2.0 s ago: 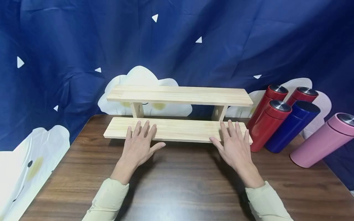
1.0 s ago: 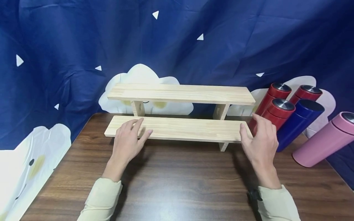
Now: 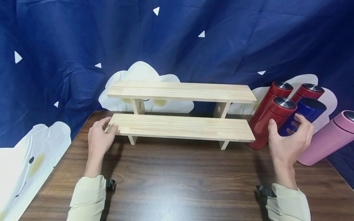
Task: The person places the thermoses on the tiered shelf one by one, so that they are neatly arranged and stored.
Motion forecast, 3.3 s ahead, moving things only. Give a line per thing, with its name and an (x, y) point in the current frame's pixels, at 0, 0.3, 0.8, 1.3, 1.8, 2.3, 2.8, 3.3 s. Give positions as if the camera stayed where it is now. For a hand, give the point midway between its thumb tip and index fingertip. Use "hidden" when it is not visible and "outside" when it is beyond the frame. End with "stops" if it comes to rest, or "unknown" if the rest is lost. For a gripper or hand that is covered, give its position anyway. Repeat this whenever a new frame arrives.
red thermos: (272, 122) (272, 122) (272, 122) (272, 122) (272, 122) (272, 122) (277, 116) (281, 103)
left hand: (117, 122) (112, 124) (111, 127) (112, 127) stops
right hand: (287, 115) (286, 116) (280, 117) (278, 120) (278, 121) (278, 120) (284, 112) (291, 97)

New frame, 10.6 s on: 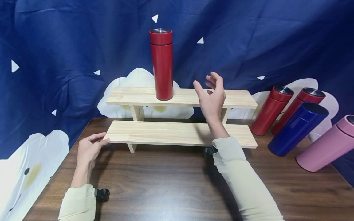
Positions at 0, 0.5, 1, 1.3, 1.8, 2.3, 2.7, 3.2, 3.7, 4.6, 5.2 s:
blue thermos: (298, 129) (298, 129) (298, 129) (298, 129) (298, 129) (298, 129) (298, 129) (298, 129) (296, 128) (295, 125) (290, 122)
right hand: (206, 77) (218, 80) (242, 83) (258, 87) (285, 94) (314, 100) (323, 109) (316, 112) (313, 113) (320, 109) (320, 104)

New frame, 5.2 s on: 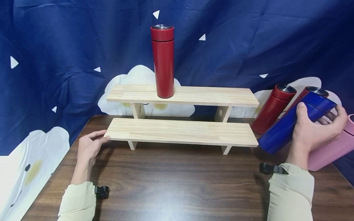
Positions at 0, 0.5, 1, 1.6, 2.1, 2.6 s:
blue thermos: (296, 123) (297, 115) (286, 110) (274, 105) (268, 100) (264, 93)
right hand: (323, 103) (328, 97) (317, 93) (304, 88) (295, 83) (290, 77)

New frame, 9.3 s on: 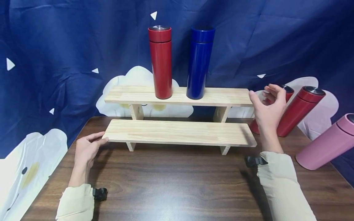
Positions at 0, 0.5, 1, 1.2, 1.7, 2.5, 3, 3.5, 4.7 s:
red thermos: (284, 96) (284, 96) (284, 96) (284, 96) (284, 96) (273, 108) (274, 109) (279, 109) (289, 101)
right hand: (263, 88) (276, 94) (286, 99) (289, 97) (287, 96) (285, 94) (286, 95) (294, 94) (317, 86)

